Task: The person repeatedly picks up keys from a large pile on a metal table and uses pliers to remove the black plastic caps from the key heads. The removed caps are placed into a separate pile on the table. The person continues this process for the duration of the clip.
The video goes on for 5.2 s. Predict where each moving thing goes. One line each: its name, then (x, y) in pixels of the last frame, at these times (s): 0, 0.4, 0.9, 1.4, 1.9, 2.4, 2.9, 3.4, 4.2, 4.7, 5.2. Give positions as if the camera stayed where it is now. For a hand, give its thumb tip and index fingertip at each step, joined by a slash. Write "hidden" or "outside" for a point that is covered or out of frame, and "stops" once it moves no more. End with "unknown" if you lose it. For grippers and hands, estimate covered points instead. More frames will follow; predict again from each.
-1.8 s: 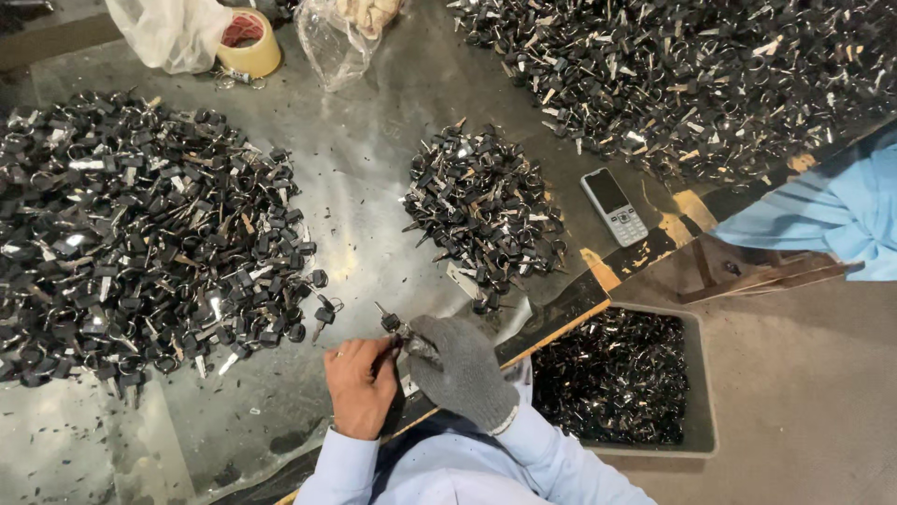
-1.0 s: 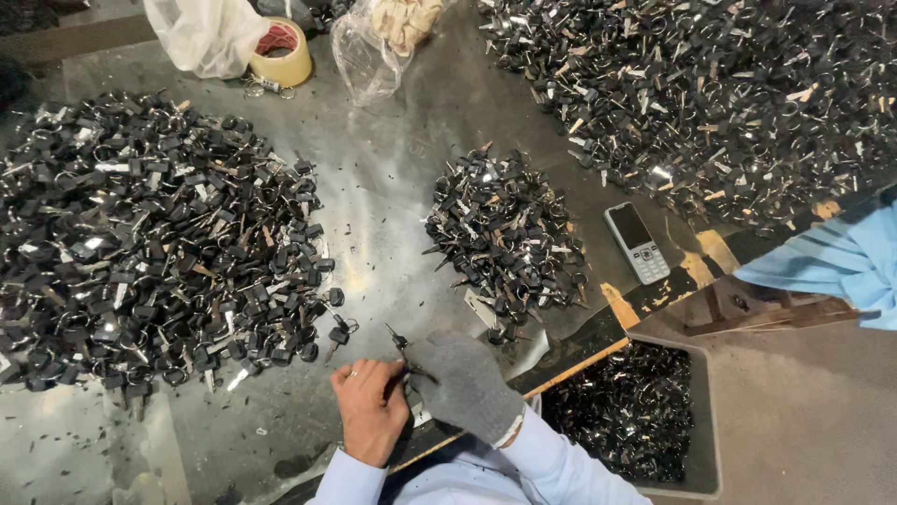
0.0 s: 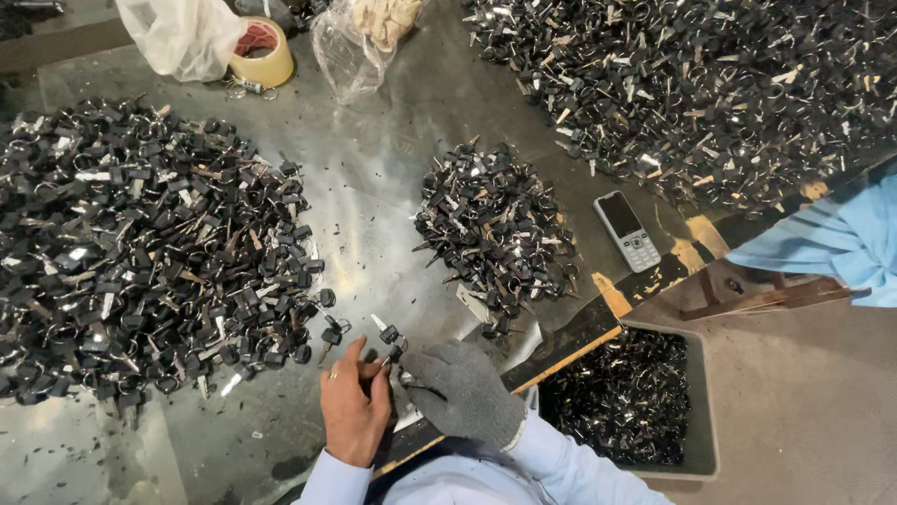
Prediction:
small metal pliers: (413, 383) (422, 361) (401, 384) (434, 386) (428, 334) (402, 370) (411, 365) (401, 380) (394, 370) (399, 357) (389, 385)
black-headed keys on a ring: (391, 339) (398, 342) (391, 350) (400, 402) (389, 337) (387, 346) (393, 337) (393, 340) (387, 331) (382, 331) (381, 350)
left hand: (381, 372)/(364, 337) (377, 376)/(375, 351) (391, 385)/(375, 353) (418, 412)/(394, 387) (388, 370)/(394, 347) (384, 383)/(386, 369) (384, 374)/(383, 359) (384, 380)/(386, 369) (387, 372)/(375, 343) (392, 380)/(372, 345) (372, 378)/(364, 353)
right hand: (414, 386)/(408, 357) (414, 377)/(404, 355) (399, 391)/(392, 364) (415, 411)/(410, 353) (417, 346)/(424, 299) (401, 378)/(395, 353) (402, 373)/(399, 348) (397, 380)/(391, 357) (394, 370)/(390, 345) (397, 362)/(392, 347) (395, 393)/(389, 369)

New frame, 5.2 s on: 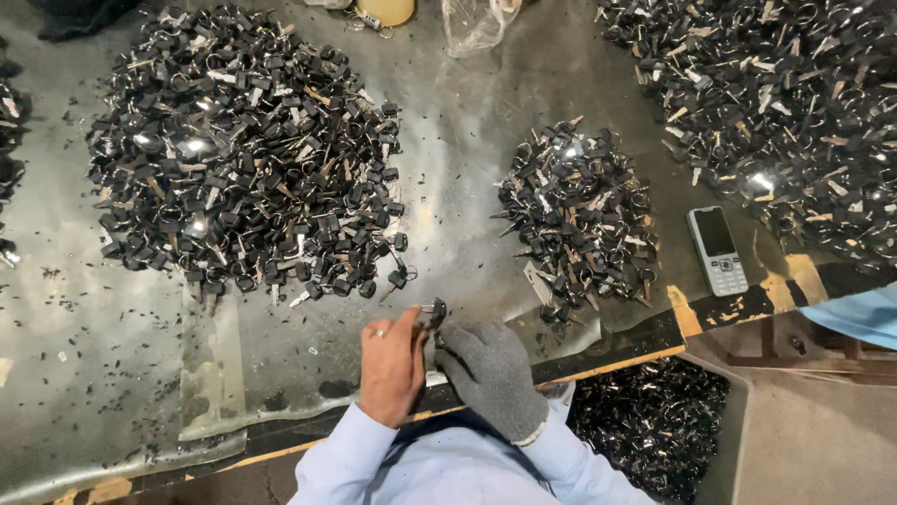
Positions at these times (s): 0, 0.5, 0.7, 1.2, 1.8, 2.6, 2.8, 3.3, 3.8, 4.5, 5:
small metal pliers: (442, 345) (466, 338) (533, 342) (532, 340) (520, 341) (494, 361) (514, 321) (519, 300) (469, 336) (467, 336) (450, 343)
black-headed keys on a ring: (436, 311) (452, 320) (431, 319) hidden hidden hidden hidden hidden hidden hidden hidden
black-headed keys on a ring: hidden hidden hidden (526, 231) (478, 303) (464, 357) (447, 343) (475, 288) (451, 308) (445, 308) (453, 305)
left hand: (421, 335)/(420, 310) (431, 356)/(435, 327) (403, 328)/(411, 308) (526, 251)/(546, 230) (462, 317)/(471, 297) (470, 368)/(466, 353) (438, 357)/(428, 351) (458, 323)/(474, 301) (435, 340)/(445, 320) (437, 336)/(442, 324) (443, 338)/(445, 328)
right hand: (446, 354)/(446, 331) (478, 343)/(468, 323) (527, 358)/(533, 311) (509, 356)/(533, 303) (488, 360)/(515, 313) (476, 377)/(482, 335) (494, 332)/(509, 293) (498, 306)/(513, 278) (461, 343)/(470, 319) (455, 341)/(459, 318) (449, 343)/(450, 326)

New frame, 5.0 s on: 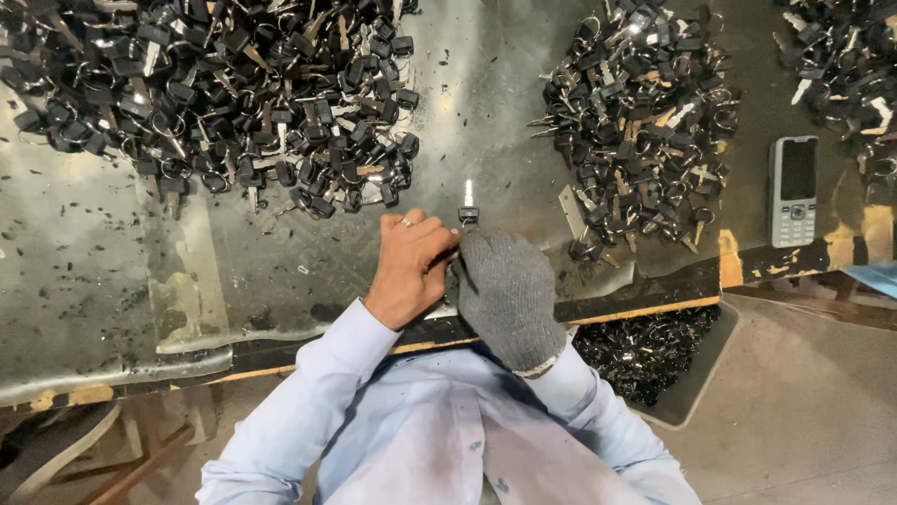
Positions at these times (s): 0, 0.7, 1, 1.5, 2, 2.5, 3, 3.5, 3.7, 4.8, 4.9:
small metal pliers: (461, 262) (471, 251) (473, 252) (477, 259) (474, 277) (462, 269) (629, 299) (541, 314) (506, 323) (490, 262) (494, 263)
black-headed keys on a ring: (468, 217) (471, 211) (469, 215) (470, 223) (451, 229) (466, 239) hidden hidden hidden hidden hidden
black-headed keys on a ring: hidden hidden hidden hidden hidden hidden hidden (483, 258) (487, 317) (480, 223) (482, 220)
left hand: (452, 253)/(457, 243) (454, 251)/(458, 222) (456, 256)/(455, 219) (464, 280)/(464, 242) (424, 257)/(430, 228) (443, 278)/(442, 246) (451, 209)/(464, 192) (479, 252)/(489, 238) (472, 349)/(484, 330) (452, 259)/(459, 246) (458, 252)/(459, 240)
right hand: (460, 262)/(464, 243) (472, 262)/(473, 237) (476, 260)/(480, 233) (479, 266)/(481, 249) (469, 290)/(479, 264) (463, 284)/(462, 259) (590, 298)/(628, 262) (512, 328)/(535, 280) (473, 331)/(485, 280) (481, 265)/(483, 244) (484, 264)/(491, 239)

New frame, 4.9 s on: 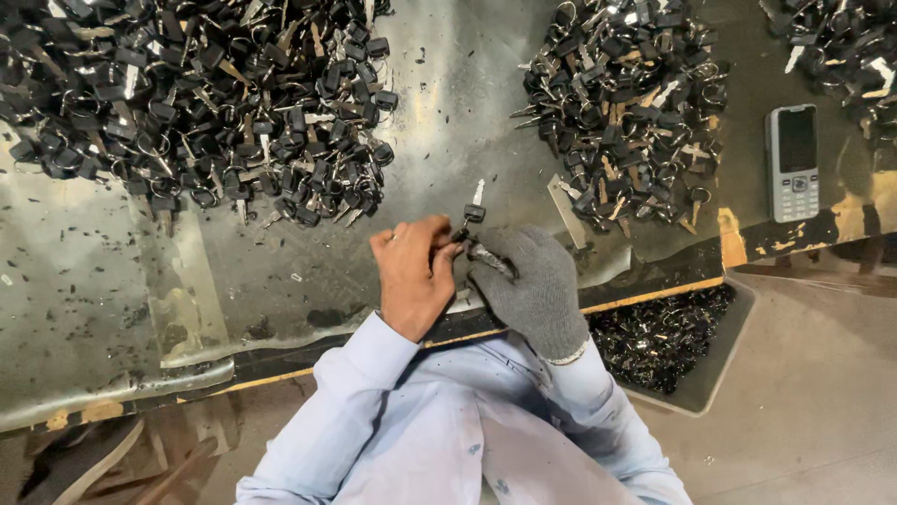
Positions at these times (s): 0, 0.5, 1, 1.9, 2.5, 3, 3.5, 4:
small metal pliers: (488, 258) (466, 265) (486, 246) (461, 260) (477, 253) (483, 244) (464, 254) (522, 243)
black-headed keys on a ring: (474, 216) (472, 216) (465, 207) (465, 206) (469, 203) (474, 207) (446, 228) (460, 264)
left hand: (452, 250)/(452, 237) (458, 253)/(460, 245) (449, 239)/(452, 224) (443, 247)/(456, 232) (451, 238)/(431, 186) (456, 239)/(449, 200) (430, 254)/(441, 232) (438, 286)/(457, 267)
right hand: (477, 260)/(482, 234) (471, 263)/(463, 237) (476, 249)/(486, 222) (461, 256)/(463, 237) (479, 262)/(482, 238) (483, 251)/(481, 228) (467, 267)/(471, 241) (527, 239)/(529, 205)

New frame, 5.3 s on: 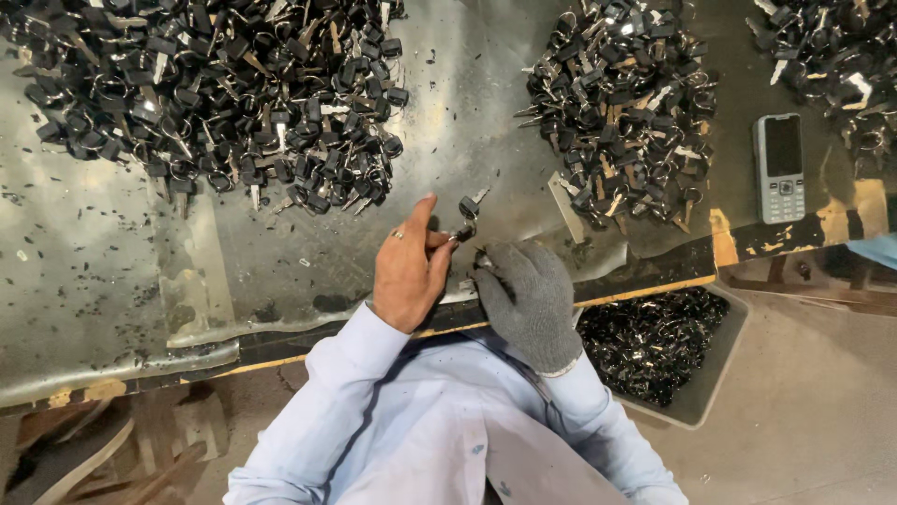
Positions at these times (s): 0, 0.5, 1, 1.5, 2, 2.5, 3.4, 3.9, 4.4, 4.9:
small metal pliers: (485, 262) (468, 248) (468, 247) (559, 257) (544, 265) (534, 233) (471, 254) (473, 245) (459, 247) (479, 226)
black-headed keys on a ring: (468, 213) (464, 209) (462, 209) (440, 199) (408, 186) stops
black-headed keys on a ring: hidden hidden hidden hidden (490, 196) (491, 214) (468, 218) (475, 212) (462, 201) (461, 189)
left hand: (446, 245)/(429, 199) (452, 262)/(447, 218) (451, 269)/(444, 225) (435, 118)/(452, 69) (471, 202)/(491, 185) (467, 246)/(483, 221) (449, 258)/(461, 249) (449, 246)/(458, 236) (447, 242)/(451, 232) (452, 216)/(450, 210)
right hand: (483, 273)/(490, 248) (471, 257)/(471, 235) (465, 253)/(466, 236) (548, 280)/(567, 223) (507, 288)/(543, 231) (514, 226)/(534, 199) (469, 258)/(473, 235) (471, 252)/(476, 228) (468, 249)/(467, 231) (471, 233)/(478, 197)

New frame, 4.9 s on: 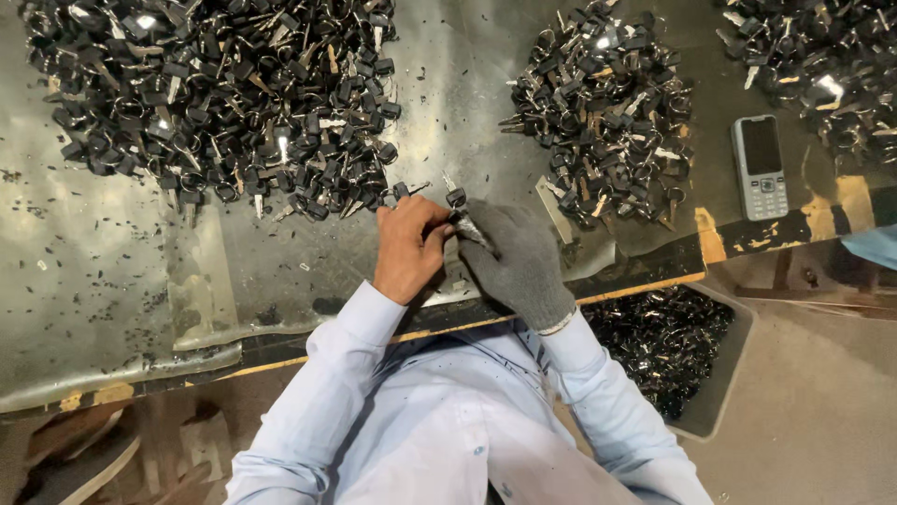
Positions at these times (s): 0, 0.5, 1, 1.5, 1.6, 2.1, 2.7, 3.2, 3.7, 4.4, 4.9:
small metal pliers: (472, 233) (450, 249) (479, 261) (467, 243) (472, 241) (455, 255) (460, 261) (463, 252) (514, 277) (477, 260) (451, 266)
black-headed keys on a ring: (455, 201) (459, 205) (449, 197) (461, 209) (461, 210) (454, 227) (451, 227) (447, 223) (462, 294) (464, 229) (464, 227)
left hand: (448, 227)/(446, 221) (438, 242)/(444, 234) (437, 228)/(426, 185) (454, 250)/(442, 204) (454, 252)/(441, 207) (446, 265)/(445, 232) (446, 275)/(445, 235) (449, 271)/(438, 227) (481, 317)/(464, 289) (446, 258)/(446, 247) (435, 269)/(444, 259)
right hand: (465, 240)/(470, 206) (458, 250)/(459, 235) (474, 269)/(480, 247) (467, 247)/(465, 226) (470, 250)/(469, 228) (459, 268)/(461, 243) (462, 270)/(460, 247) (466, 261)/(462, 241) (479, 296)/(493, 244) (470, 267)/(478, 237) (452, 269)/(455, 251)

